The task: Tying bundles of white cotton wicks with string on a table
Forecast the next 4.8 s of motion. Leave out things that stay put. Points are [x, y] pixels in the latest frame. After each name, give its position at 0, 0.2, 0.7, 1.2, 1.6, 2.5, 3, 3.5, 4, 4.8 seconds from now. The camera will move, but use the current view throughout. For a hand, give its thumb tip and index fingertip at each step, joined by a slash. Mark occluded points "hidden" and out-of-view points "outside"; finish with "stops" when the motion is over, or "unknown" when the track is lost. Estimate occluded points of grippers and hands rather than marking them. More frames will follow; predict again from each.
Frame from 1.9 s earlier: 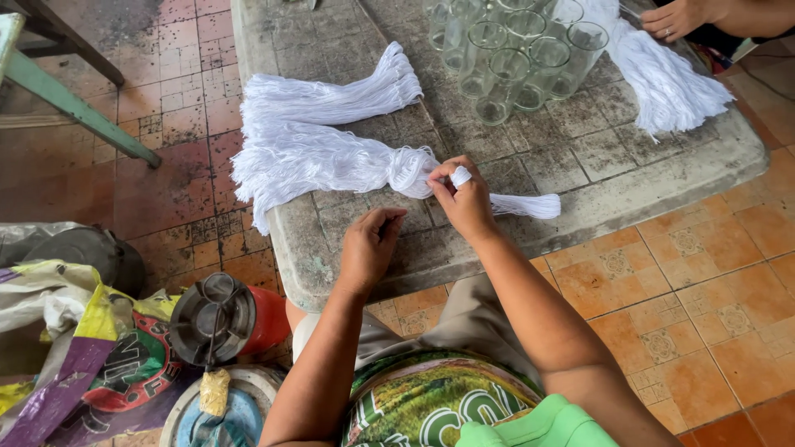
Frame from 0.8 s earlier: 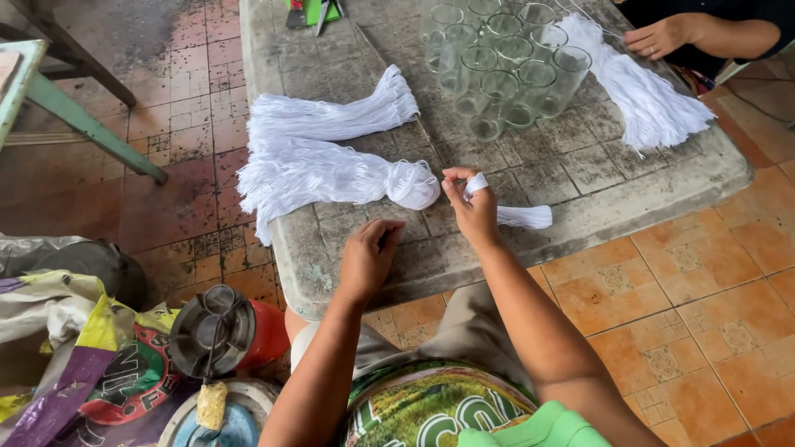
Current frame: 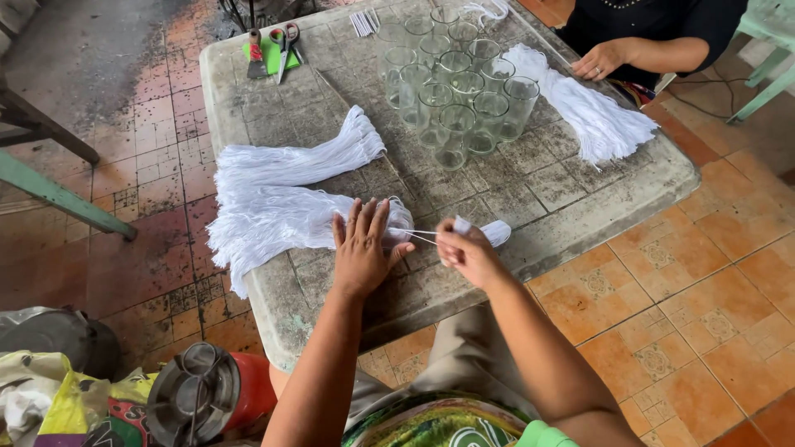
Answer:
small bunch of white wicks: [493, 232] [503, 254] [622, 345] [505, 291] [509, 282] [509, 281] [532, 270] [485, 247] [441, 328] [418, 322]
single white wick strand: [420, 235] [447, 226] [436, 242] [424, 261] [417, 261] [413, 262] [422, 250] [392, 273] [350, 274] [333, 274]
left hand: [415, 247]/[386, 202] [413, 250]/[384, 202] [486, 313]/[477, 245] [353, 294]/[354, 292] [277, 288]/[275, 285] [315, 301]/[309, 297] [306, 300]/[300, 298] [342, 259]/[336, 241] [420, 277]/[422, 266] [400, 272]/[399, 276]
right hand: [445, 237]/[444, 240] [540, 225]/[545, 222] [488, 304]/[484, 296] [494, 219]/[495, 219] [501, 208]/[502, 210] [504, 209]/[505, 212] [546, 206]/[542, 213] [451, 253]/[449, 256] [425, 269]/[422, 269] [409, 279]/[411, 277]

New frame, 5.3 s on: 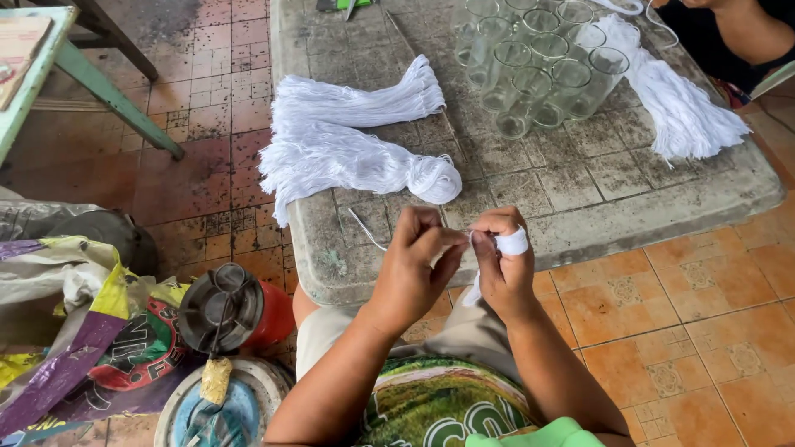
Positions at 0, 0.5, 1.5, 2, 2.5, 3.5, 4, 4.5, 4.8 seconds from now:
small bunch of white wicks: [509, 245] [480, 272] [536, 260] [590, 226] [535, 210] [546, 230] [580, 287] [543, 254] [541, 258]
single white wick strand: [376, 242] [381, 235] [419, 256] hidden hidden hidden hidden hidden hidden
single white wick strand: hidden hidden hidden hidden hidden [509, 184] [479, 231] [449, 226] [455, 227]
left hand: [463, 242]/[460, 237] [459, 238]/[457, 232] [495, 272]/[494, 281] [429, 182]/[430, 175] [424, 185]/[423, 182] [424, 188]/[425, 181] [543, 269]/[537, 252] [320, 227]/[317, 218] [315, 235]/[313, 232]
right hand: [477, 233]/[471, 233] [486, 232]/[482, 239] [648, 201]/[604, 163] [497, 165]/[495, 162] [460, 171]/[463, 171] [586, 184]/[586, 189] [595, 257]/[590, 259] [556, 200]/[560, 193] [559, 200]/[562, 195]

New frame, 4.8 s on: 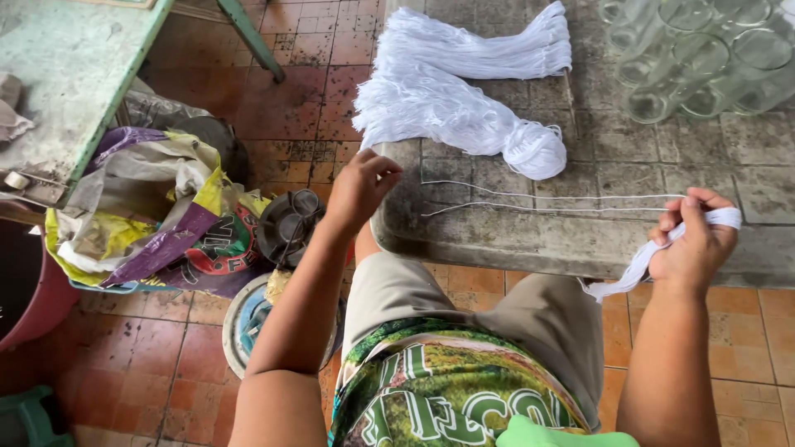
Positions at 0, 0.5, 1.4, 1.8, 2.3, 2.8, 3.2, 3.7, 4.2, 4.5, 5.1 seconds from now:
small bunch of white wicks: [641, 261] [638, 260] [636, 261] [670, 267] outside [566, 279] [582, 243] [532, 276] [569, 295] [555, 271] [575, 259]
single white wick strand: [547, 202] [543, 204] [539, 201] [565, 209] [582, 186] [490, 181] [466, 179] [462, 189] [457, 205] [461, 215] [561, 235]
left hand: [399, 176]/[398, 173] [426, 187]/[419, 188] [421, 212]/[422, 203] [425, 213]/[422, 205] [446, 168]/[439, 166] [555, 221]/[563, 215] [553, 224]/[558, 228] [555, 224]/[548, 229] [549, 237]/[551, 235] [552, 239]/[548, 236] [557, 235]/[556, 228]
right hand: [689, 201]/[696, 195] [680, 201]/[690, 196] [671, 202]/[680, 195] [733, 205]/[736, 196] [740, 200]/[765, 202] [572, 224]/[612, 187] [568, 227]/[563, 224] [549, 237]/[555, 231] [571, 251]/[563, 252] [565, 236]/[572, 236] [621, 233]/[605, 243]

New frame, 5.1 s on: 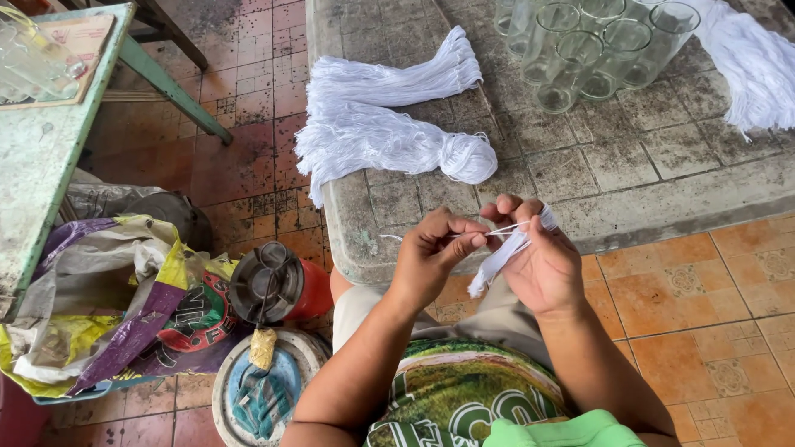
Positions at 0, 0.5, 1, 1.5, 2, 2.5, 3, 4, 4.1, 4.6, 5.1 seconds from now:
small bunch of white wicks: [504, 252] [601, 237] [575, 228] [568, 222] [569, 222] [570, 223] [569, 224] [538, 199] [613, 185] [650, 173] [641, 166]
single white wick strand: [487, 233] [551, 214] hidden hidden hidden hidden hidden hidden hidden hidden hidden
left hand: [483, 234]/[481, 228] [453, 225]/[456, 216] [394, 301]/[399, 304] [355, 278]/[348, 273] [342, 255]/[340, 254] [324, 253]/[327, 252] [308, 255]/[315, 253] [491, 96]/[494, 112] [407, 104]/[417, 129] [459, 153]/[455, 173] [470, 158]/[453, 182]
right hand: [535, 220]/[526, 231] [754, 184]/[756, 180] [493, 182]/[492, 172] [485, 173]/[491, 171] [489, 180]/[491, 178] [489, 183]/[492, 182] [487, 186]/[490, 184] [612, 85]/[576, 104] [773, 87]/[735, 85] [598, 126]/[574, 159] [569, 132]/[557, 158]

